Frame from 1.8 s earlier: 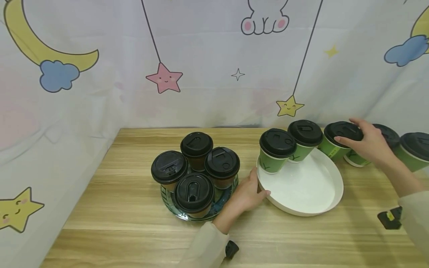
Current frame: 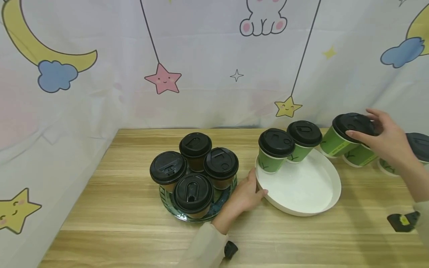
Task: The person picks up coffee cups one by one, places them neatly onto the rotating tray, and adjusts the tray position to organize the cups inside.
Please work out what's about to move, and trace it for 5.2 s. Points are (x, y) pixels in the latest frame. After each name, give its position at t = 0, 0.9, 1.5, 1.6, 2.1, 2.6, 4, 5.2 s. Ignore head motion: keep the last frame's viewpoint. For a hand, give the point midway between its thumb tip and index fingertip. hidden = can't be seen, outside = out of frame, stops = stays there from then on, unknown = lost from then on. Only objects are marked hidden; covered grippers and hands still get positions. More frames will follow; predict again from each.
green coffee cup with black lid: (345, 135) (343, 150) (330, 160) (327, 162) (310, 172) (299, 176) (287, 180) (288, 181)
right hand: (352, 120) (350, 134) (335, 146) (332, 148) (312, 159) (299, 164) (290, 170) (352, 140)

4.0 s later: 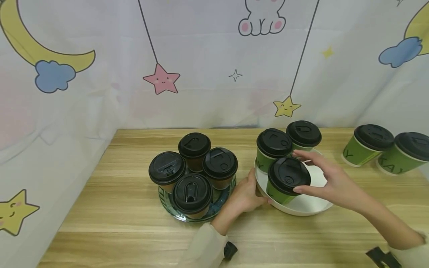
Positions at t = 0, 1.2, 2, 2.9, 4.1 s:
green coffee cup with black lid: (273, 148) (273, 148) (275, 144) (287, 136) (291, 137)
green coffee cup with black lid: (302, 139) (302, 139) (307, 142) (321, 150) (325, 152)
green coffee cup with black lid: (287, 180) (287, 181) (282, 177) (272, 163) (272, 159)
right hand: (290, 170) (351, 139) (368, 136) (370, 133) (381, 133)

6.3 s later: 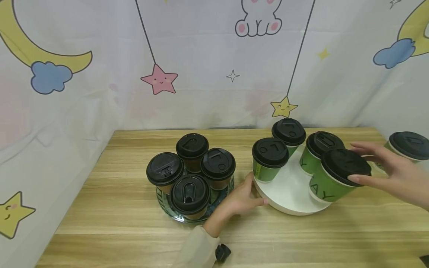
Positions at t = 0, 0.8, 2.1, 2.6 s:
green coffee cup with black lid: (339, 175) (309, 178) (296, 185) (297, 185)
right hand: (343, 160) (311, 166) (297, 176) (300, 176)

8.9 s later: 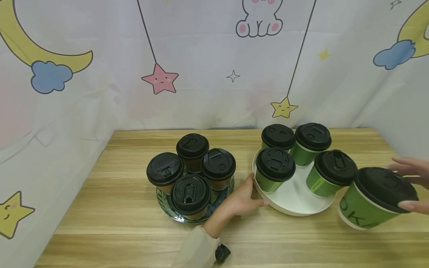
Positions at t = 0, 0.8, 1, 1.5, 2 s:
green coffee cup with black lid: hidden (330, 191) (325, 190) (314, 187) (311, 189)

